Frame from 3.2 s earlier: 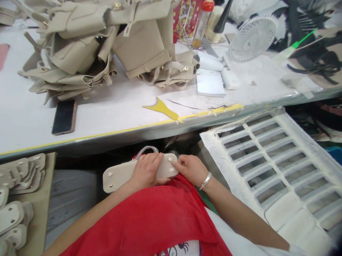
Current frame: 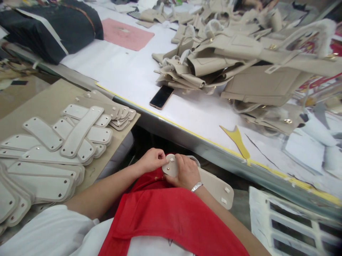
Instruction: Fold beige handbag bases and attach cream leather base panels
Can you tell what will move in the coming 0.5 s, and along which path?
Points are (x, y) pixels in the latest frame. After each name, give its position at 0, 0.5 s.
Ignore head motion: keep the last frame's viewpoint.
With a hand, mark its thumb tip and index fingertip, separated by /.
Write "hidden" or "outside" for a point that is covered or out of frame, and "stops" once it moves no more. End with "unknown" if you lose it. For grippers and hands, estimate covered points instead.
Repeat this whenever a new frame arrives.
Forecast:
beige handbag with studded cream base: (201, 179) (192, 178)
right hand: (167, 175)/(174, 157) (184, 169)/(185, 163)

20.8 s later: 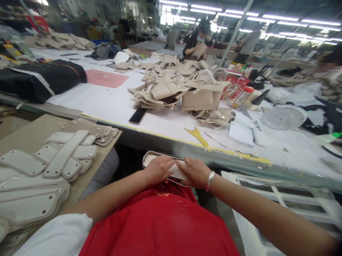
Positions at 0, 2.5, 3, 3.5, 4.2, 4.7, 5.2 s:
beige handbag shell with open bottom: (167, 175) hidden (174, 172) (172, 173) (174, 172) stops
left hand: (171, 173)/(173, 163) (166, 161)/(164, 148) (151, 157)/(142, 166) (149, 157)/(143, 163) (147, 155)/(144, 161) (147, 151)/(144, 163) (149, 156)/(146, 161)

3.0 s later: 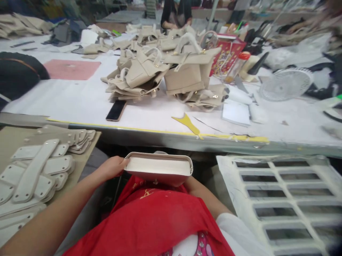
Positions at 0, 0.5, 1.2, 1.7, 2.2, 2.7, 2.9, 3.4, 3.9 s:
left hand: (132, 160)/(124, 171) (130, 160)/(125, 167) (128, 159)/(127, 165) (126, 154)/(126, 167) (129, 159)/(128, 165) (128, 158)/(127, 165) (131, 159)/(125, 165) (140, 162)/(135, 166) (174, 189)/(181, 175)

